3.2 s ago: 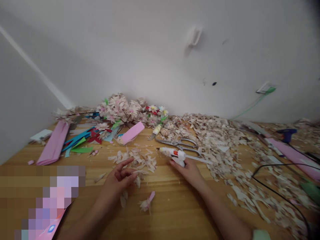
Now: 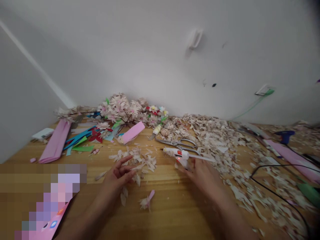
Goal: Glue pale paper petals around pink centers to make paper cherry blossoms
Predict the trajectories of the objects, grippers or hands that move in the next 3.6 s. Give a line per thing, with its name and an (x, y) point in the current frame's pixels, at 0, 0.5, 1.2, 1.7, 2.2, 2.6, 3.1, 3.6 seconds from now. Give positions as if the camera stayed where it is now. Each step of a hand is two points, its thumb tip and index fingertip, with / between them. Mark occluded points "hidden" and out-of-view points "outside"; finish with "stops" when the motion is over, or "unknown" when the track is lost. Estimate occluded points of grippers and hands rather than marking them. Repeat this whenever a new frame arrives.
paper blossom with pink center: (147, 201) (148, 198) (157, 194) (158, 197) (159, 198) (158, 191) (159, 185) (160, 184)
pale paper petal: (139, 166) (139, 166) (146, 184) (148, 184) (150, 184) (152, 184) (153, 177) (154, 177)
left hand: (138, 169)/(132, 156) (137, 169)/(131, 155) (141, 186)/(141, 164) (144, 199)/(156, 188) (145, 200)/(160, 189) (145, 196)/(144, 164) (147, 196)/(145, 164) (148, 199)/(146, 164)
right hand: (181, 168)/(186, 165) (152, 197)/(150, 196) (159, 187)/(160, 186) (159, 187)/(159, 190) (158, 188)/(158, 191) (159, 181)/(160, 180) (159, 180)/(161, 178) (160, 178)/(163, 177)

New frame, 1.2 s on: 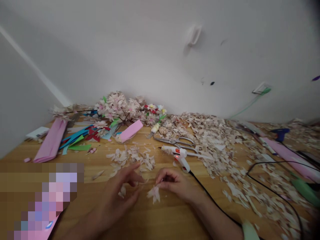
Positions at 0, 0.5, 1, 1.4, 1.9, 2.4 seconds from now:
paper blossom with pink center: (154, 192) (156, 195) (156, 196) (155, 189) (157, 184) (158, 182)
pale paper petal: (143, 183) (146, 183) (148, 183) (150, 183) (151, 176) (152, 176)
left hand: (138, 185)/(139, 163) (141, 198)/(154, 186) (142, 198)/(158, 187) (143, 195)/(141, 163) (144, 195)/(142, 163) (145, 197)/(144, 163)
right hand: (157, 185)/(158, 185) (157, 186)/(157, 188) (156, 186)/(156, 189) (156, 180)/(158, 179) (157, 179)/(159, 176) (158, 177)/(161, 175)

